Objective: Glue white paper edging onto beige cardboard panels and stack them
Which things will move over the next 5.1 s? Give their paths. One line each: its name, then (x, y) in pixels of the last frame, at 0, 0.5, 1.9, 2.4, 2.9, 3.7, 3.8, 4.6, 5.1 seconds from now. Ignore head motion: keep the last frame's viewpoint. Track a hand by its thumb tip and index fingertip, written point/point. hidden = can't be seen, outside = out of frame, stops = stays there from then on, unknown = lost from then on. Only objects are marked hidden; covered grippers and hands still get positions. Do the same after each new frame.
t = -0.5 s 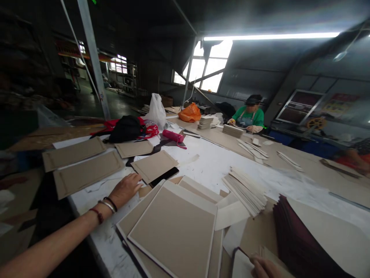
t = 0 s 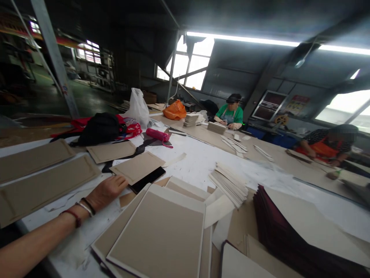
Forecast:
beige cardboard panel: (139, 167) (173, 152) outside outside outside outside outside outside outside
left hand: (123, 182)/(125, 187) (143, 175)/(139, 171) outside outside outside outside outside outside outside

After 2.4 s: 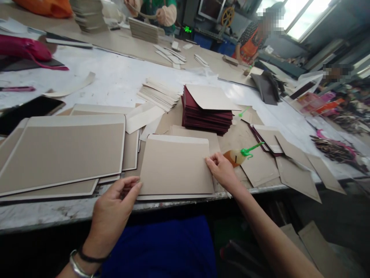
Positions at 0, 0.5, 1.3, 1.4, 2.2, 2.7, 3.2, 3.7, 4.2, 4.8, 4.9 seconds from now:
left hand: (142, 184)/(138, 179) (144, 186)/(141, 181) (142, 186)/(143, 182) (143, 187)/(143, 182) (145, 190)/(147, 184) (142, 199)/(146, 182) (147, 205)/(152, 185) (145, 202)/(151, 186) (143, 202)/(150, 187) (146, 206)/(153, 188) (147, 204)/(154, 188)

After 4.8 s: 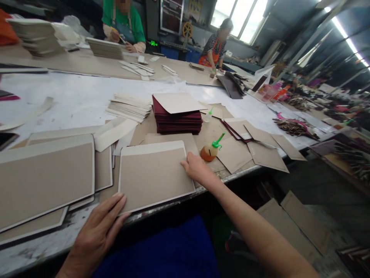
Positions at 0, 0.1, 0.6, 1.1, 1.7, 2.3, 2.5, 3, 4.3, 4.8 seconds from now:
beige cardboard panel: (155, 178) (156, 177) (157, 174) (154, 178) (155, 177) (146, 186) (138, 189) (88, 195) (6, 190) (6, 190)
left hand: (124, 219)/(127, 198) (125, 216)/(128, 197) (122, 215)/(125, 198) (122, 217)/(126, 199) (112, 192)/(119, 185) (92, 195)/(110, 186) (69, 204)/(97, 191) outside/(32, 201) unknown
right hand: (183, 162)/(186, 160) (183, 162)/(186, 160) (182, 162)/(186, 162) (158, 174)/(161, 155) (188, 166)/(187, 162) (179, 165)/(180, 161) (172, 170)/(172, 169) (119, 169)/(124, 165) unknown

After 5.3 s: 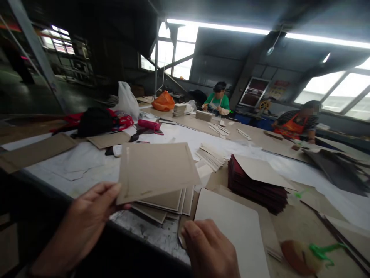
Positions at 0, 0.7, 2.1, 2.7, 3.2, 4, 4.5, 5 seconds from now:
beige cardboard panel: (157, 170) (239, 218) (224, 228) (224, 234) (224, 233) (226, 236) (219, 237) (225, 237)
left hand: (132, 187)/(131, 190) (219, 213)/(210, 225) (201, 226)/(195, 227) (201, 231)/(194, 232) (202, 230)/(195, 232) (201, 230)/(195, 234) (199, 232)/(191, 234) (201, 231)/(195, 234)
right hand: (188, 232)/(182, 227) (224, 252)/(213, 248) (268, 273)/outside outside outside outside outside outside

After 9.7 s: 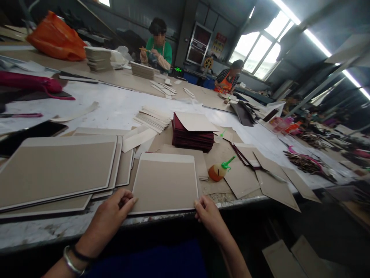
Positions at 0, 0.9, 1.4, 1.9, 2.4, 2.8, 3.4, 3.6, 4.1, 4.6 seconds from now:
left hand: (136, 200)/(131, 200) (134, 200)/(137, 192) (135, 201)/(142, 185) (148, 206)/(149, 188) (153, 211)/(157, 186) (153, 213)/(156, 184) (145, 203)/(142, 180) (134, 194)/(133, 179) (131, 189)/(133, 179) (128, 184)/(120, 177)
right hand: (195, 201)/(198, 208) (193, 201)/(198, 208) (194, 202)/(198, 208) (195, 202)/(198, 209) (197, 191)/(201, 200) (167, 176)/(173, 160) (179, 173)/(181, 164) (193, 179)/(193, 175) (192, 178)/(194, 173) (196, 173)/(197, 169)

